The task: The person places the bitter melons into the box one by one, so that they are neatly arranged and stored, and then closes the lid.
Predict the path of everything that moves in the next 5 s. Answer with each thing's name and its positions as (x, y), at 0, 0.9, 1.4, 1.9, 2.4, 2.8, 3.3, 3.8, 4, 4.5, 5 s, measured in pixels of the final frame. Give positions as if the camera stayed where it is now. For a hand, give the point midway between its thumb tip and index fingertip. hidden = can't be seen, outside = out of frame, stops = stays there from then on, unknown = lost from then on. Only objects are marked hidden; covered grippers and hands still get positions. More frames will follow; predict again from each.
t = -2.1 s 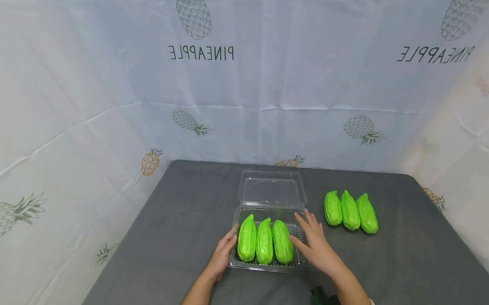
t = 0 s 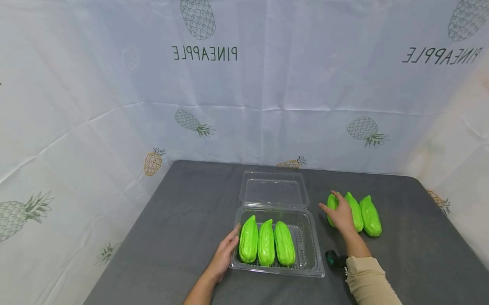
green bitter melon: (332, 208) (327, 206) (326, 206) (325, 206) (328, 206) (333, 210) (336, 215) (326, 222) (323, 223) (308, 228) (300, 228)
right hand: (330, 200) (326, 205) (324, 206) (323, 206) (325, 203) (329, 204) (334, 205) (327, 209) (322, 211) (306, 218) (297, 223)

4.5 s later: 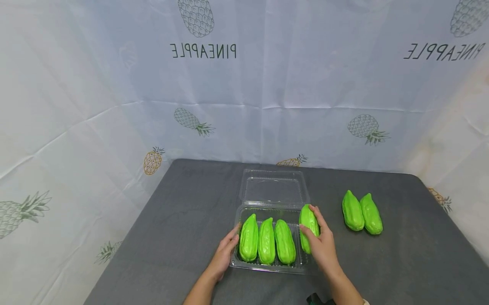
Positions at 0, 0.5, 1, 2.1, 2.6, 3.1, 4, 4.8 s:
green bitter melon: (309, 227) (301, 227) (296, 228) (302, 241) stops
right hand: (306, 216) (297, 222) (291, 230) (285, 235) (290, 227) (313, 215) (338, 198) (341, 199)

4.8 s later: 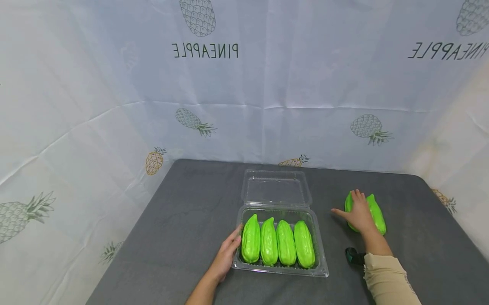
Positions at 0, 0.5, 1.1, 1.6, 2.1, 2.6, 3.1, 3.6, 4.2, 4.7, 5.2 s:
green bitter melon: (351, 209) (346, 211) (344, 209) (344, 209) (344, 209) (346, 215) (344, 218) (343, 222) (338, 224) (324, 223) (309, 223)
right hand: (344, 200) (345, 207) (343, 208) (342, 208) (341, 206) (344, 207) (344, 209) (343, 211) (338, 211) (324, 211) (307, 211)

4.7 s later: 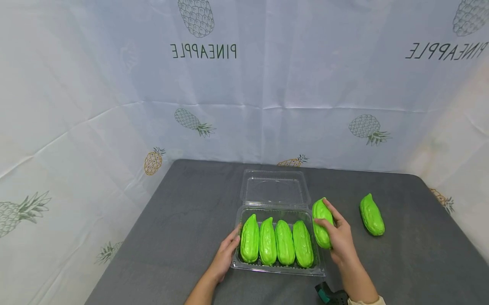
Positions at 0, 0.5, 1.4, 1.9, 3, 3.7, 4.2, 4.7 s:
green bitter melon: (322, 223) (307, 222) (276, 224) (263, 225) (255, 227) (258, 231) stops
right hand: (322, 211) (306, 211) (273, 212) (261, 214) (253, 220) (257, 216) (281, 219) (314, 215)

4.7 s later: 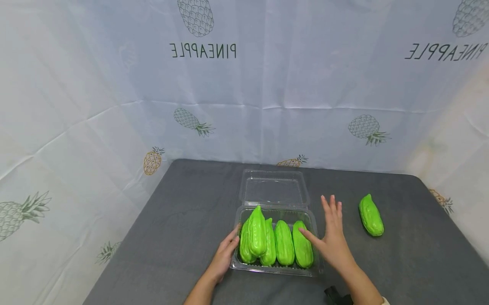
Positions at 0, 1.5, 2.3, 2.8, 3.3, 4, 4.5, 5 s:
green bitter melon: (371, 216) (371, 216) (366, 212) (364, 209) (367, 211) (366, 213) (352, 215) (336, 219)
right hand: (313, 215) (363, 191) (368, 206) (366, 207) (368, 204) (366, 201) (353, 203) (334, 206)

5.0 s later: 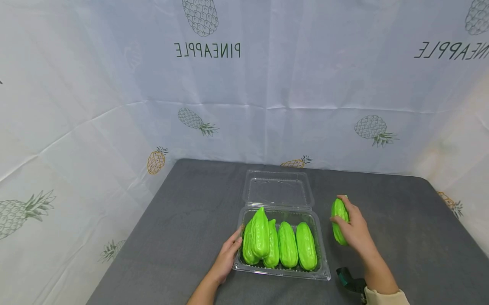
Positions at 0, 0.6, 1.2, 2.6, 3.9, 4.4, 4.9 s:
green bitter melon: (341, 221) (326, 227) (311, 234) (296, 237) stops
left hand: (242, 233) (242, 232) (242, 233) (242, 233) (228, 185) (240, 191) (244, 193)
right hand: (339, 208) (322, 215) (308, 224) (294, 226) (326, 182) (317, 191) (310, 192)

